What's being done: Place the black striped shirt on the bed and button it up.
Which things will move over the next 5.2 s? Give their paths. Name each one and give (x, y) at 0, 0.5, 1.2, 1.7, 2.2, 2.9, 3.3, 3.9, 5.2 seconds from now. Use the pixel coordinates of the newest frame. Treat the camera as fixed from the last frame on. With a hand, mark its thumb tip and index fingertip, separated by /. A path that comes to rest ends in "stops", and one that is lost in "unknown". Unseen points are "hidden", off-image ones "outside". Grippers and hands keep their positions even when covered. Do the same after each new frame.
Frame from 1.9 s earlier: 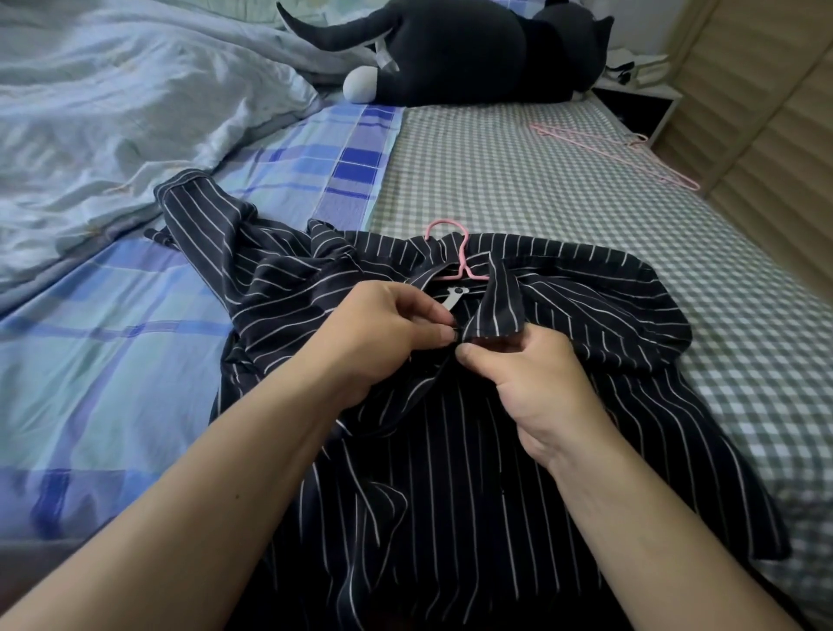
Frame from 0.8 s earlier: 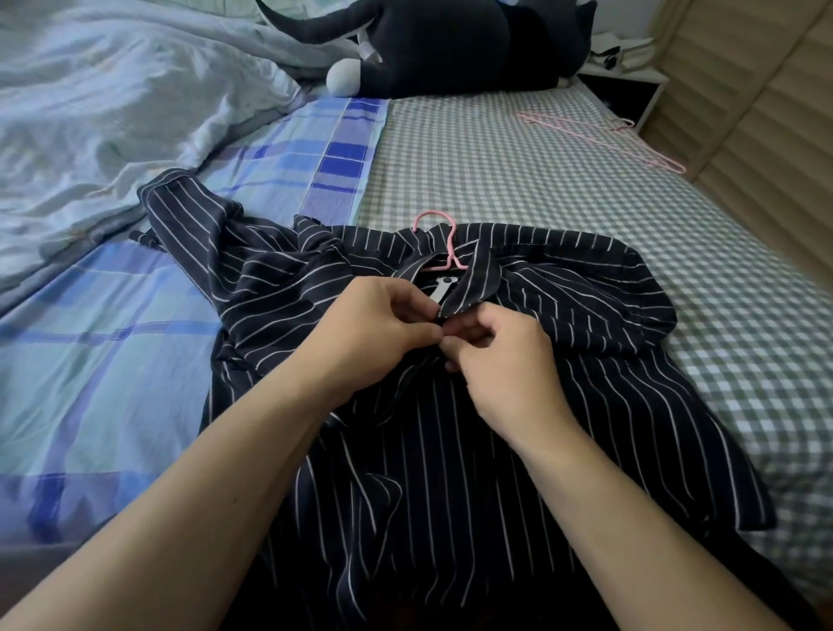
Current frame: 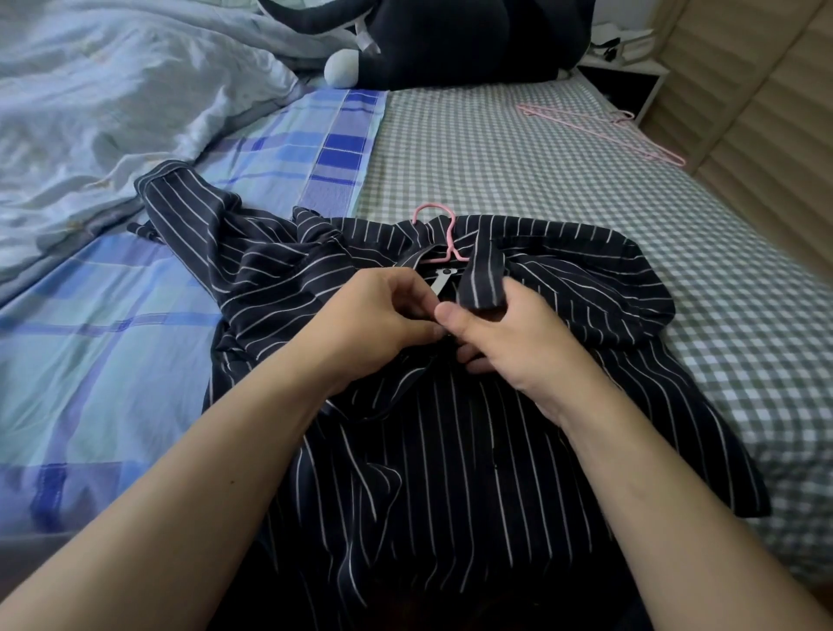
left hand: (440, 333)/(433, 319) (443, 329)/(441, 311) (445, 332)/(438, 318) (443, 332)/(437, 321) (439, 331)/(437, 322) (443, 332)/(437, 321) (442, 331)/(437, 319) (442, 332)/(436, 322) (439, 332)/(453, 318)
right hand: (435, 309)/(449, 308) (473, 336)/(484, 325) (452, 344)/(457, 314) (450, 341)/(457, 314) (472, 313)/(479, 244) (447, 333)/(464, 318) (456, 334)/(473, 320) (450, 339)/(469, 324) (445, 337)/(460, 320)

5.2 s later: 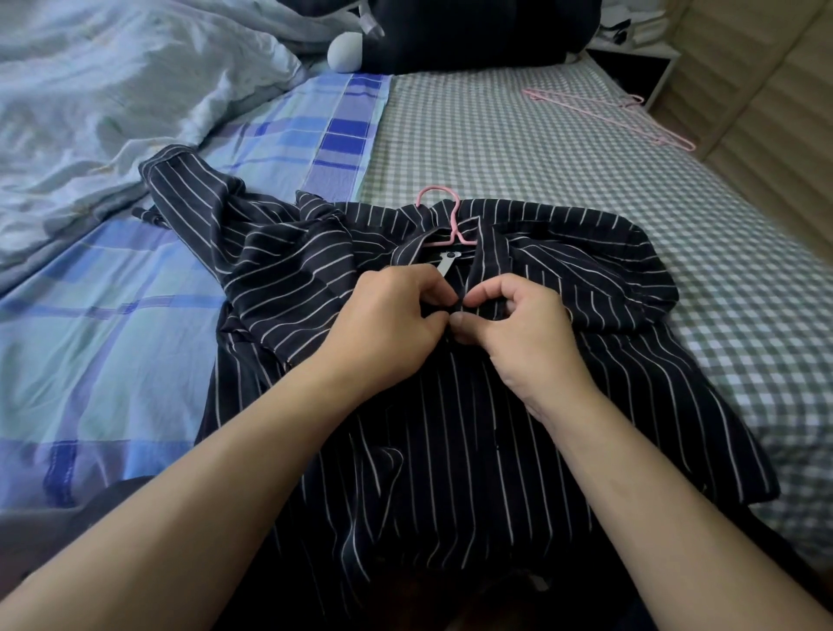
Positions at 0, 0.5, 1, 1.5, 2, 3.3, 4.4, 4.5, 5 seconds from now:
black striped shirt: (445, 375) (445, 374) (450, 370) (457, 308) (444, 306) (466, 346) (464, 353) stops
pink hanger: (454, 225) (454, 225) (454, 225) (478, 67) (448, 168) stops
left hand: (442, 315)/(456, 301) (443, 307)/(452, 298) (436, 284)/(434, 259) (376, 217)/(370, 186) (419, 294)/(427, 277) (466, 290)/(470, 294) (463, 287)/(469, 283) (459, 282)/(471, 285) (453, 277)/(451, 273)
right hand: (448, 320)/(463, 303) (460, 319)/(481, 298) (546, 215)/(528, 203) (487, 102)/(489, 96) (458, 272)/(475, 250) (478, 280)/(482, 286) (479, 295)/(472, 295) (481, 296)/(472, 298) (468, 281)/(471, 289)

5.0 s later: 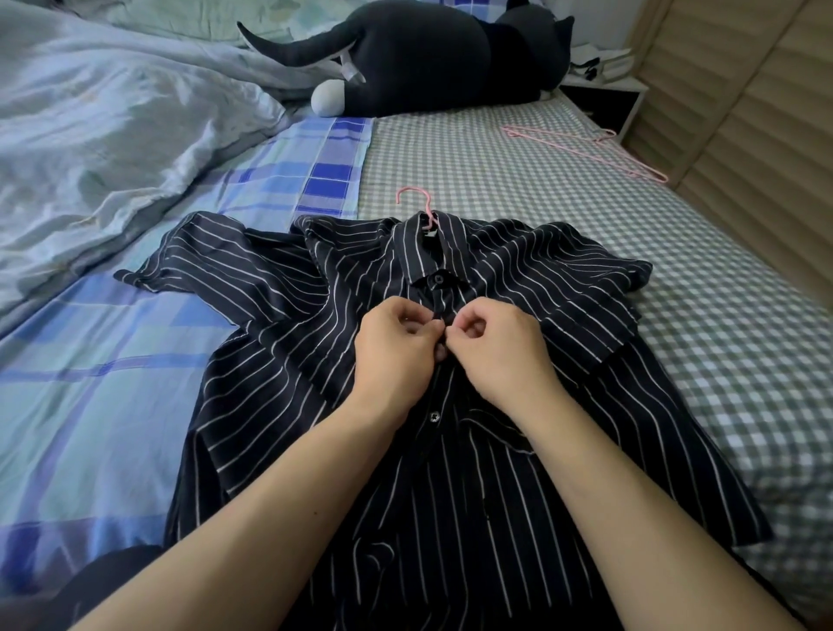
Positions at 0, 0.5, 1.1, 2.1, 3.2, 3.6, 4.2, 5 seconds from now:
black striped shirt: (450, 403) (448, 400) (460, 413) (459, 408) (464, 410) stops
left hand: (436, 324)/(434, 321) (443, 328)/(459, 315) (436, 414)/(435, 398) (417, 372)/(418, 379) (443, 377)/(439, 385) (447, 395)/(444, 402) (461, 402)/(461, 411) (453, 398)/(459, 407)
right hand: (452, 328)/(455, 336) (468, 326)/(454, 332) (507, 393)/(516, 389) (486, 416)/(515, 425) (561, 345)/(561, 365) (519, 391)/(518, 404) (484, 391)/(473, 385) (473, 409)/(464, 399)

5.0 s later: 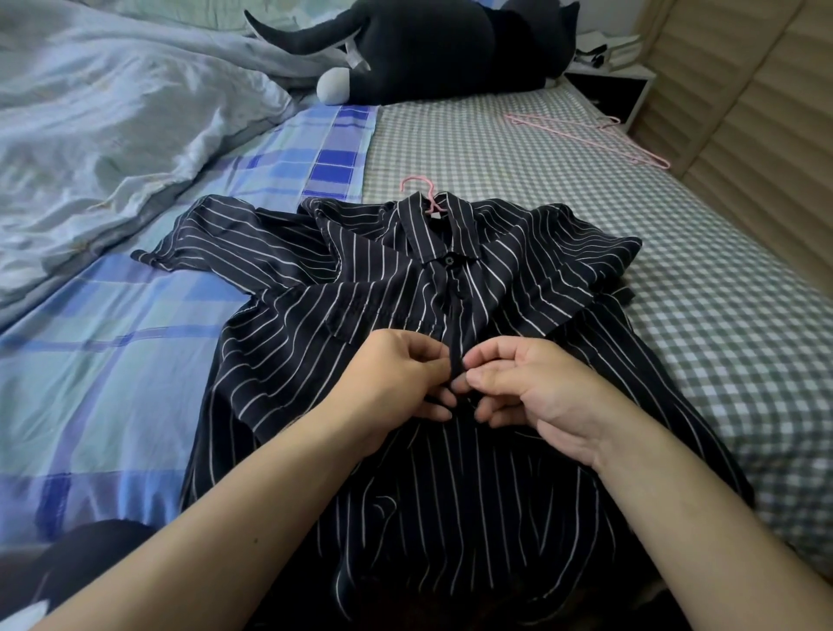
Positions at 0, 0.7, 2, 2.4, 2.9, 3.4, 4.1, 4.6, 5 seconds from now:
black striped shirt: (462, 380) (455, 381) (460, 381) (457, 380) (453, 381) (450, 379) (450, 296) (441, 319) (446, 346)
pink hanger: (431, 198) (431, 198) (431, 198) (431, 198) (431, 198) (431, 198) (424, 101) (415, 161) (415, 161)
left hand: (450, 367)/(456, 376) (443, 348)/(446, 345) (449, 353)/(443, 345) (448, 352)/(444, 345) (447, 354)/(442, 352) (384, 295)/(395, 291) (397, 271)/(398, 256) (417, 314)/(402, 299) (381, 369)/(374, 394)
right hand: (469, 377)/(461, 367) (458, 367)/(464, 363) (471, 353)/(467, 358) (467, 359)/(463, 370) (459, 363)/(462, 374) (503, 203)/(492, 202) (495, 115)/(493, 113) (436, 223)/(446, 224) (543, 365)/(525, 340)

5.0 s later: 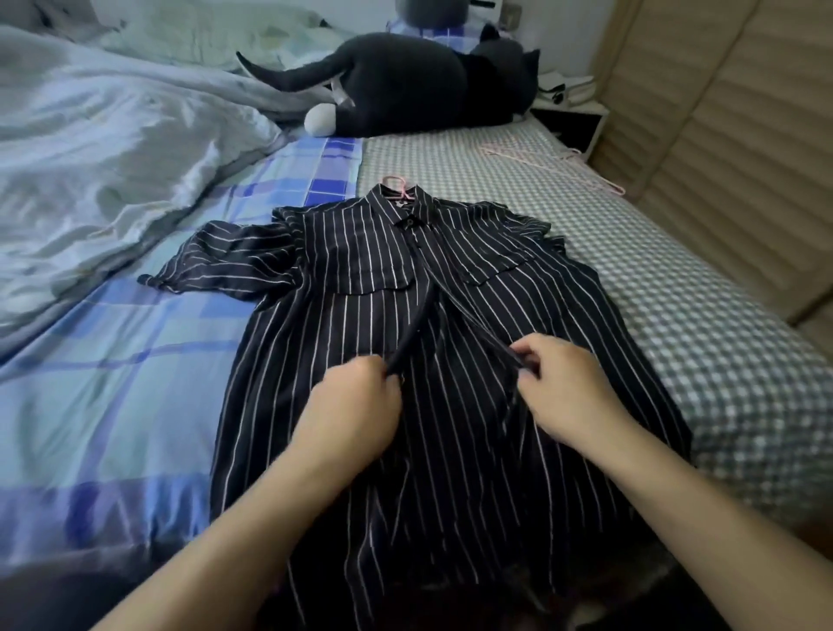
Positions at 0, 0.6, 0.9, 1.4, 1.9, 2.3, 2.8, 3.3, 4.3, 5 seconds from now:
left hand: (386, 373)/(381, 395) (433, 335)/(438, 330) (423, 345)/(425, 345) (441, 343)/(444, 344) (443, 342)/(445, 341) (442, 340)/(443, 341) (445, 335)/(441, 340) (434, 333)/(438, 327) (449, 422)/(436, 419) (466, 412)/(459, 417)
right hand: (527, 365)/(510, 344) (452, 337)/(459, 324) (464, 342)/(461, 342) (449, 337)/(446, 337) (449, 340)/(450, 336) (449, 343)/(449, 338) (453, 347)/(443, 348) (451, 340)/(455, 340) (477, 421)/(501, 435) (468, 406)/(481, 413)

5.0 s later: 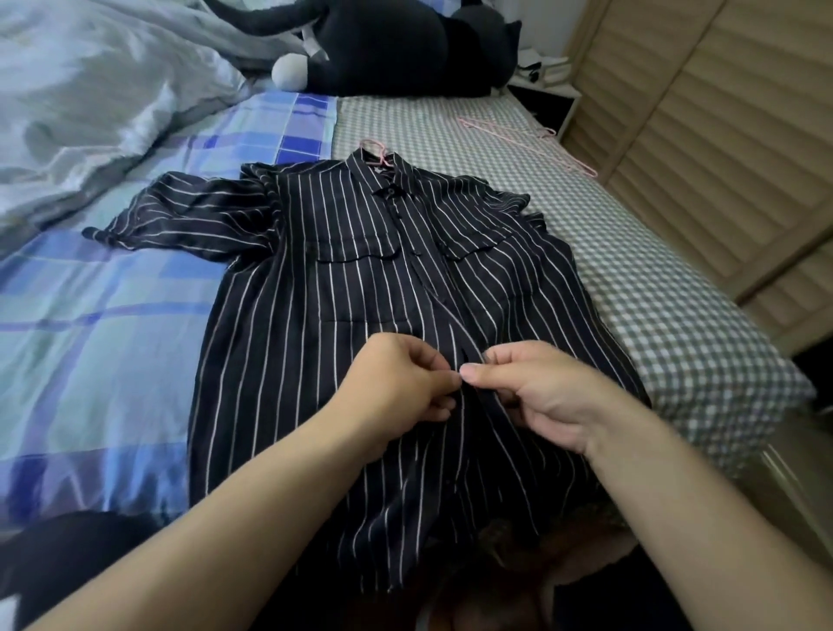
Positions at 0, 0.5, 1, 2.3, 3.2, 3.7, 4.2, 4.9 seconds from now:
black striped shirt: (423, 319) (421, 322) (425, 324) (424, 323) (436, 341) (440, 348) (436, 360) (418, 357)
left hand: (454, 380)/(447, 385) (440, 383)/(446, 391) (444, 386)/(447, 389) (438, 380)/(428, 372) (458, 495)/(444, 480) (467, 506)/(461, 523) (469, 519)/(458, 504) (460, 493)/(459, 502)
right hand: (456, 375)/(469, 381) (469, 384)/(470, 391) (453, 390)/(459, 395) (447, 383)/(451, 390) (447, 502)/(464, 469) (497, 493)/(493, 488) (496, 507)/(486, 503) (476, 487)/(464, 490)

